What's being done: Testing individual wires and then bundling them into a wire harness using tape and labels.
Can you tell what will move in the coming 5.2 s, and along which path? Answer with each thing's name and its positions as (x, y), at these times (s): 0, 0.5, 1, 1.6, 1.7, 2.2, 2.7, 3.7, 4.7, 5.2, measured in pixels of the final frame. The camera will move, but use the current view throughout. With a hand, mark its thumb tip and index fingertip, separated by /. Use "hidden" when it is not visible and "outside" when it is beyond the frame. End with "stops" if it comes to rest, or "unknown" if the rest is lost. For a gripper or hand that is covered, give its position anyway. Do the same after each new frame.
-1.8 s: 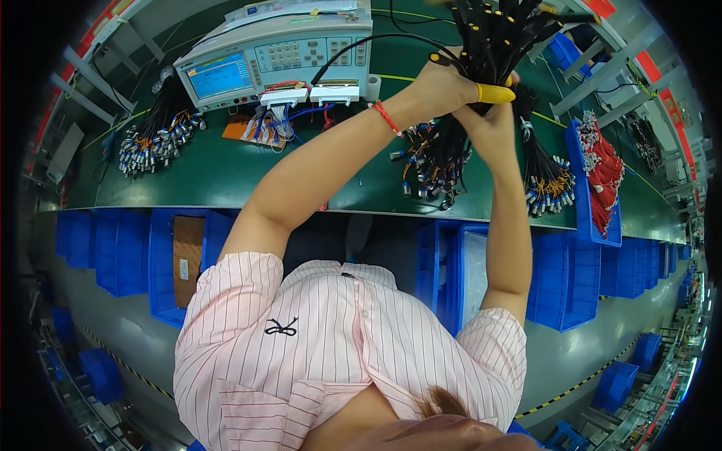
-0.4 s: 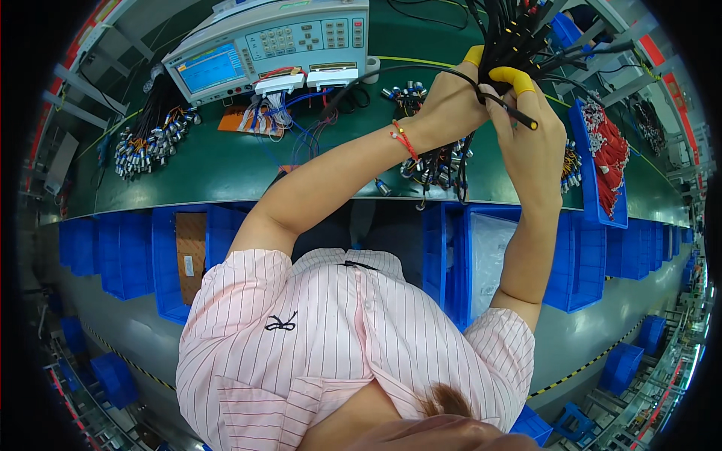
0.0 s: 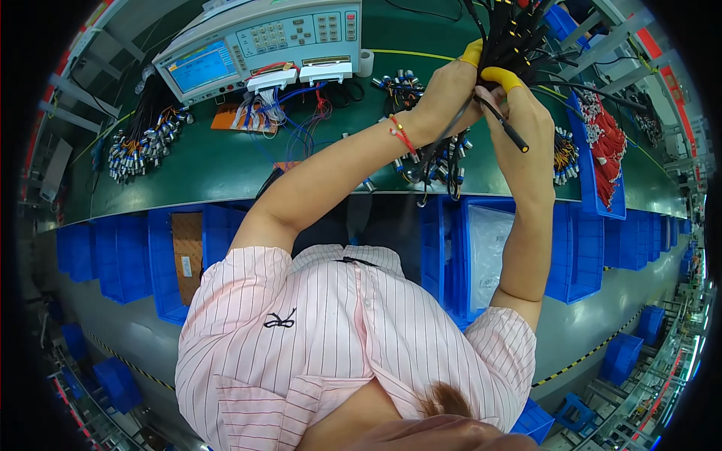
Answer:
bundle of black cables with yellow tips and metal connectors: (479, 90) (475, 92) (467, 82) (454, 82) (457, 82) (446, 86) (458, 70) (439, 107) (449, 138) (467, 129)
left hand: (498, 97)/(489, 56) (487, 97)/(491, 54) (498, 70)/(490, 59) outside (546, 2)/outside (542, 2)/outside (495, 14)/outside (477, 140)/(482, 93) (463, 166)/(475, 125) (473, 170)/(485, 131)
right hand: (486, 92)/(496, 90) (477, 93)/(489, 92) (551, 52)/(567, 41) (436, 126)/(439, 115) (437, 135)/(440, 126) (417, 123)/(418, 115) (462, 133)/(473, 100) (455, 123)/(475, 51) (477, 141)/(462, 101) (446, 176)/(470, 129)

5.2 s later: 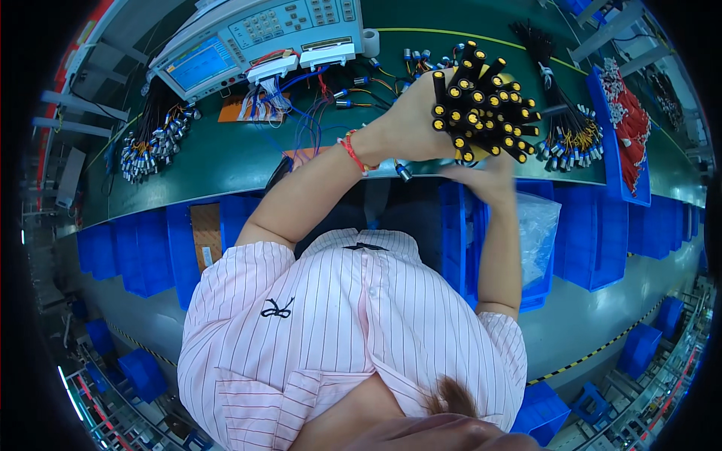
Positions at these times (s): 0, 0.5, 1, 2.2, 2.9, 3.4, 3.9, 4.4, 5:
bundle of black cables with yellow tips and metal connectors: (476, 107) (461, 118) (424, 100) (459, 139) (461, 149) (468, 152) stops
left hand: (485, 153)/(497, 109) (434, 154)/(448, 137) (446, 121)/(450, 105) (434, 159)/(450, 144) (460, 162)/(480, 142) (461, 165)/(484, 147) (456, 168)/(483, 149) (460, 170)/(479, 144) (453, 169)/(469, 158)
right hand: (457, 160)/(482, 107) (427, 149)/(429, 133) (409, 127)/(425, 102) (471, 189)/(481, 175) (458, 186)/(478, 172) (471, 178)/(487, 167) (475, 176)/(485, 157) (470, 170)/(489, 156) (485, 180)/(494, 163)

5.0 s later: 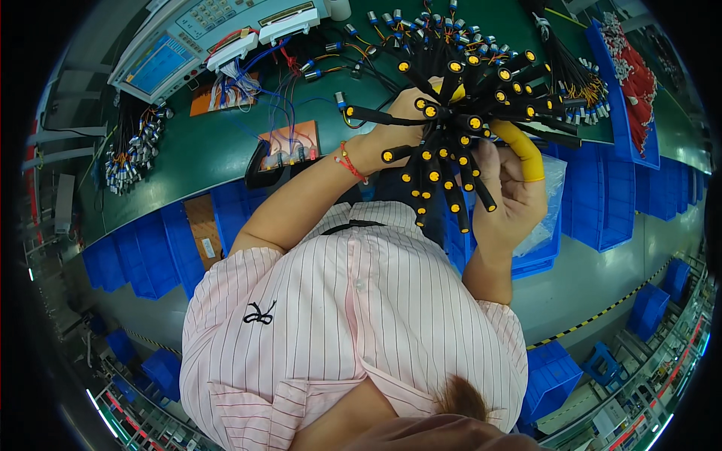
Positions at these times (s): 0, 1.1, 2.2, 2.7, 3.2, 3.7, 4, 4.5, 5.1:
bundle of black cables with yellow tips and metal connectors: (460, 115) (460, 117) (464, 113) (469, 107) (471, 112) (469, 109) (471, 106) (468, 103) (460, 87)
left hand: (447, 135)/(464, 121) (448, 132)/(459, 128) (451, 132)/(482, 106) (465, 127)/(480, 99) (458, 128)/(486, 105) (449, 127)/(481, 103) (461, 126)/(478, 97) (470, 122)/(475, 90) (474, 111)/(484, 92)
right hand: (485, 148)/(494, 127) (495, 150)/(508, 135) (471, 137)/(486, 119) (504, 133)/(533, 119) (493, 197)/(502, 158) (471, 148)/(479, 121) (465, 146)/(475, 123) (481, 128)/(492, 110) (448, 141)/(480, 94)

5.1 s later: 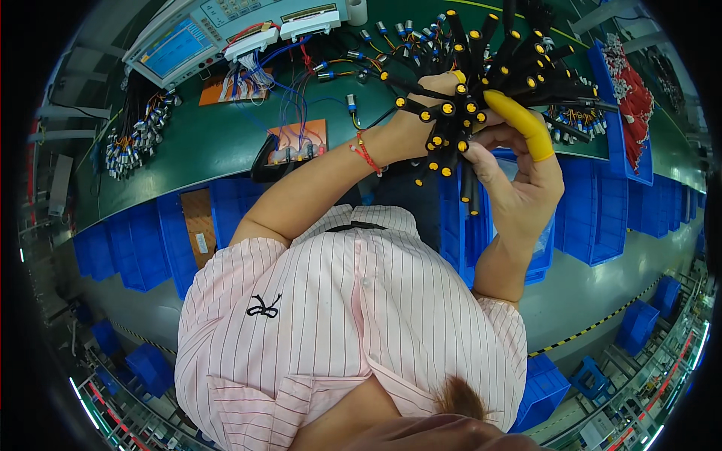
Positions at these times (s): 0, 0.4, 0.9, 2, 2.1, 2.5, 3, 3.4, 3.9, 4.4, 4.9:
bundle of black cables with yellow tips and metal connectors: (474, 96) (478, 93) (477, 95) (477, 44) (474, 34) (508, 4) (515, 78) (491, 82) (456, 78) (458, 98) (444, 86)
left hand: (483, 119)/(493, 102) (480, 122)/(489, 100) (478, 132)/(485, 106) (491, 71)/(498, 46) (514, 38)/(506, 14) outside (514, 96)/(537, 64) (503, 130)/(521, 92) (478, 129)/(487, 100) (458, 151)/(474, 110) (459, 155)/(471, 96)
right hand: (462, 143)/(494, 103) (470, 130)/(493, 100) (472, 131)/(489, 109) (575, 102)/(584, 74) (477, 75)/(542, 51) (467, 37)/(488, 23) (655, 179)/(644, 78) (531, 101)/(540, 41) (463, 106)/(465, 51) (451, 179)/(438, 110) (453, 114)/(435, 72)

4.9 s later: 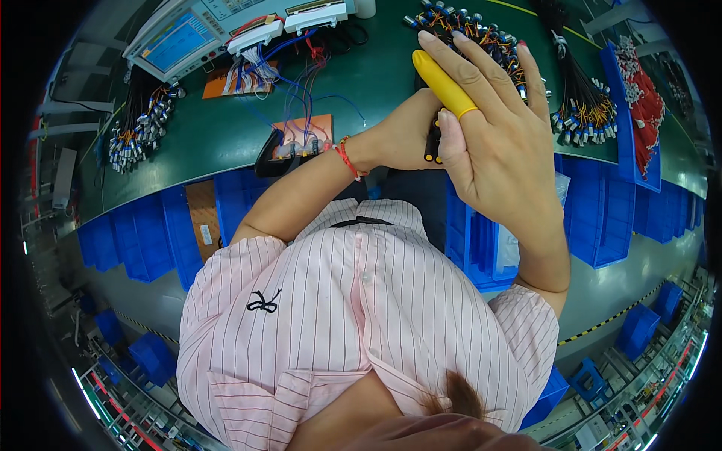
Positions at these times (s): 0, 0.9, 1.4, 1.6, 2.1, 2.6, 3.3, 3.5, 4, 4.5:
bundle of black cables with yellow tips and metal connectors: (453, 85) (464, 118) (463, 112) (464, 109) (465, 108) (470, 115) (464, 108) (465, 108) (467, 109) (458, 112)
left hand: (467, 156)/(481, 95) (458, 172)/(472, 136) (450, 167)/(456, 122) (449, 157)/(456, 111) (442, 147)/(448, 116) (447, 165)/(450, 117) (442, 147)/(438, 113) (449, 150)/(449, 119) (449, 144)/(452, 102) (443, 155)/(448, 130)
right hand: (463, 116)/(445, 70) (411, 138)/(429, 77) (423, 123)/(444, 80) (425, 125)/(446, 82) (428, 127)/(447, 85) (428, 126)/(446, 85) (425, 130)/(436, 87) (424, 129)/(434, 87) (425, 132)/(433, 90) (424, 137)/(426, 94)

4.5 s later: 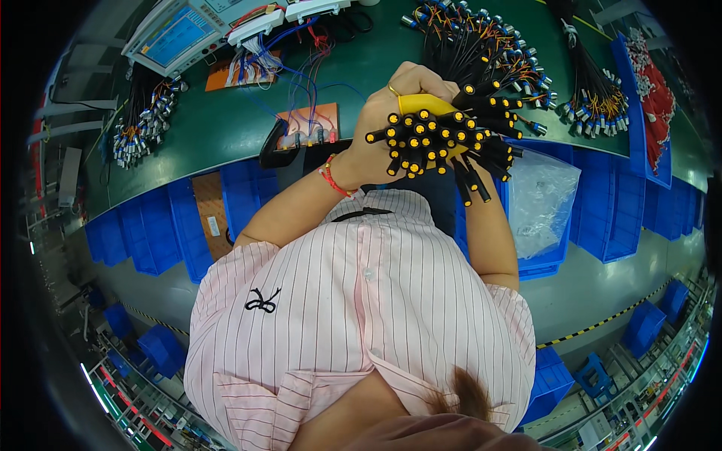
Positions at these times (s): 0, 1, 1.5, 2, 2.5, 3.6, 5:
bundle of black cables with yellow tips and metal connectors: (468, 101) (458, 91) (461, 62) (452, 62) (442, 108) (389, 134) (398, 128)
left hand: (453, 146)/(458, 120) (453, 148)/(461, 109) (453, 149)/(470, 108) (448, 58)/(477, 26) unknown
right hand: (434, 127)/(435, 82) (420, 136)/(410, 91) (378, 178)/(371, 110) (428, 112)/(479, 16) (424, 160)/(430, 148) (368, 187)/(373, 174) outside

